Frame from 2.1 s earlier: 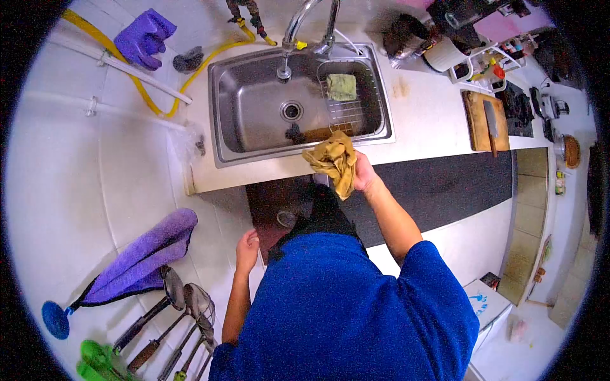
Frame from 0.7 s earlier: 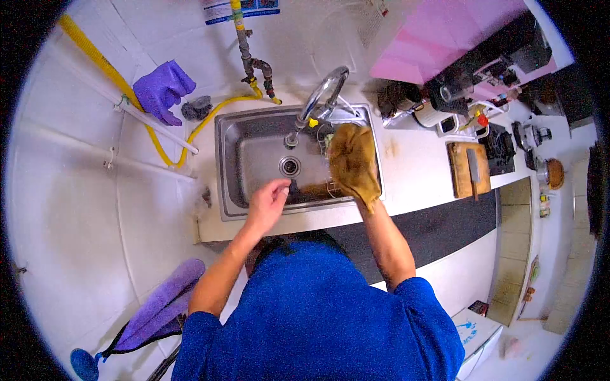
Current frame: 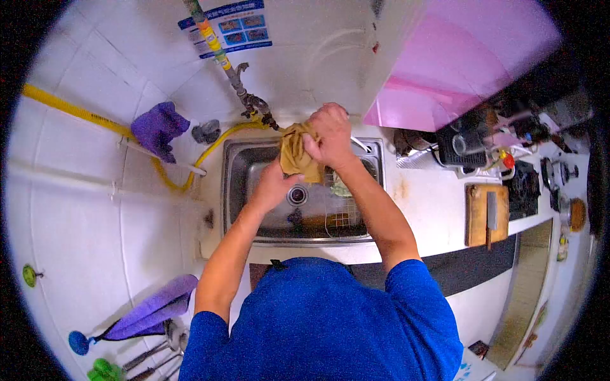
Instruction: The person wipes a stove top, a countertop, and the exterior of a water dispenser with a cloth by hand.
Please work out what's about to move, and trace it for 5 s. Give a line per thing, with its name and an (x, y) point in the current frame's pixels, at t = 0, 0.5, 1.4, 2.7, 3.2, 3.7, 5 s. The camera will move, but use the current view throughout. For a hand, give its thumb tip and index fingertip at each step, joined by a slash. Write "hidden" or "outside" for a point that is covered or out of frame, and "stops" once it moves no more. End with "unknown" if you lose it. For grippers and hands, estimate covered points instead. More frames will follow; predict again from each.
mustard yellow cloth: (299, 150) (334, 132) (332, 125) (331, 147) (324, 143) (345, 152) (342, 146)
left hand: (304, 178)/(294, 151) (295, 161)/(292, 158) stops
right hand: (302, 138)/(309, 127) (338, 124)/(336, 120) (329, 131)/(332, 118) (330, 149)/(329, 140) (325, 143)/(332, 133) (345, 157)/(345, 148) (334, 149)/(336, 144)

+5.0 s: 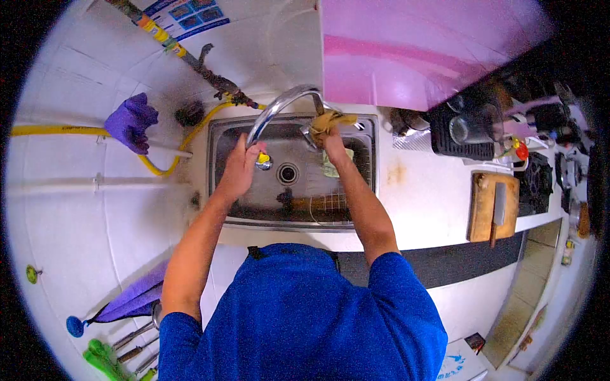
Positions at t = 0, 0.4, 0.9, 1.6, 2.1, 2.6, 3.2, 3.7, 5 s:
mustard yellow cloth: (328, 124) (325, 128) (325, 129) (371, 194) (280, 223) (293, 70) outside (324, 0) hidden
left hand: (256, 145)/(257, 143) (257, 143)/(256, 146) (256, 146)/(256, 144) (243, 163)/(228, 144) (276, 198)/(301, 202) (319, 94)/(322, 71) outside (374, 12)/outside unknown
right hand: (318, 128)/(322, 121) (321, 133)/(316, 129) (322, 132)/(318, 130) (382, 199)/(377, 185) (281, 248)/(290, 215) (351, 261)/(363, 248) (355, 265)/(365, 255) (346, 261)/(356, 251) (361, 246)/(365, 236)

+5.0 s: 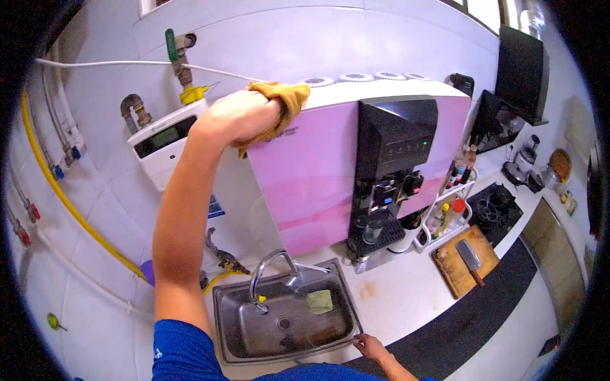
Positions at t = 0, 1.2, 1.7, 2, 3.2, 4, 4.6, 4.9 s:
mustard yellow cloth: (279, 105) (329, 121) (330, 126) (317, 144) (321, 188) (319, 244) (307, 232) (298, 238)
left hand: (277, 103)/(270, 108) (340, 151)/(345, 119) (341, 152)/(345, 118) (334, 162)/(340, 130) (325, 208)/(340, 181) (318, 255)/(327, 239) (307, 236)/(303, 216) (306, 244)/(301, 226)
right hand: (353, 344)/(355, 337) (358, 375)/(363, 368) (407, 343)/(409, 336) (405, 338)/(406, 331) (394, 352)/(395, 346) (395, 353)/(397, 345) (391, 352)/(392, 345) (397, 356)/(399, 348)

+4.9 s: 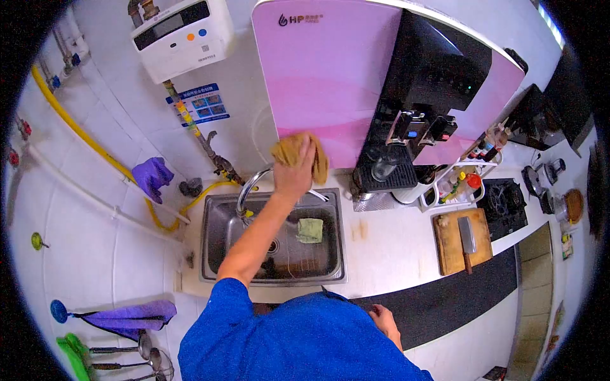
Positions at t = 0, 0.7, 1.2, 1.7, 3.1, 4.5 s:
mustard yellow cloth: (301, 153) (292, 159) (284, 149) (287, 154) (305, 169) (333, 104)
left hand: (308, 162)/(308, 140) (293, 158)/(283, 143) (287, 148)/(282, 131) (291, 155)/(285, 138) (313, 170)/(317, 151) (342, 93)/(352, 55)

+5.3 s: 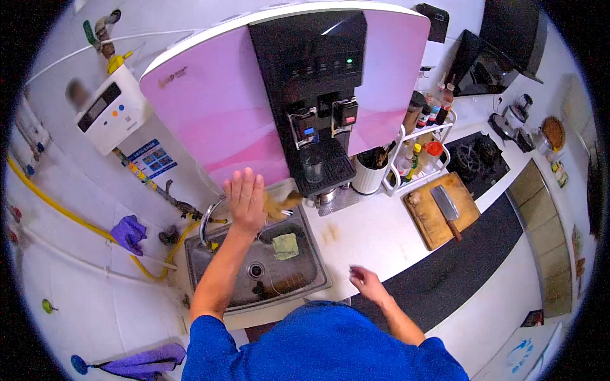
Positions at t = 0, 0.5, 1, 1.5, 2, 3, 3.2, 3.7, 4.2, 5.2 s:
mustard yellow cloth: (278, 204) (341, 245) (360, 241) (415, 112) (290, 52) (349, 49) (259, 37) (332, 42) (363, 110) (385, 80)
clear drinking glass: (313, 167) (313, 167) (313, 167) (309, 166) (296, 225) (286, 276) (290, 274) (289, 277) (294, 280) (303, 275)
left hand: (265, 190)/(262, 172) (330, 216)/(334, 212) (315, 207)/(306, 196) (322, 166)/(294, 158) (312, 224)/(284, 217) (301, 273)/(279, 269) (304, 271)/(282, 266) (304, 271)/(283, 271) (307, 277)/(286, 275) (321, 272)/(301, 268)
right hand: (351, 279)/(351, 268) (353, 248)/(335, 247) (361, 235)/(346, 223) (422, 111)/(413, 93) (290, 60)/(282, 48) (327, 70)/(316, 33) (260, 72)/(245, 46) (327, 47)/(314, 27) (364, 102)/(360, 88) (362, 78)/(367, 61)

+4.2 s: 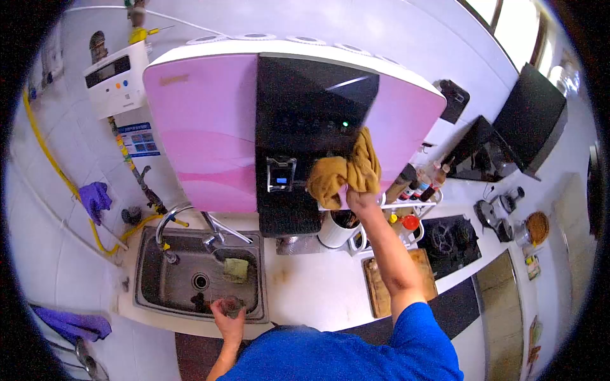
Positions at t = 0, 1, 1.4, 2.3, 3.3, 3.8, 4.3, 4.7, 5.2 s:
mustard yellow cloth: (347, 174) (380, 150) (412, 142) (407, 153) (342, 183) (347, 190) (383, 181) (330, 206) (268, 213)
left hand: (244, 309)/(224, 300) (258, 309)/(241, 299) (252, 314)/(232, 306) (251, 312)/(230, 304) (252, 312)/(232, 304) (251, 314)/(230, 306) (251, 316)/(230, 307) (243, 316)/(221, 308) (243, 315)/(221, 307)
right hand: (350, 166)/(352, 151) (358, 142)/(369, 127) (415, 98)/(437, 91) (391, 144)/(401, 132) (329, 183)/(335, 168) (330, 186)/(339, 166) (368, 174)/(382, 165) (315, 203)/(314, 190) (279, 213)/(263, 207)

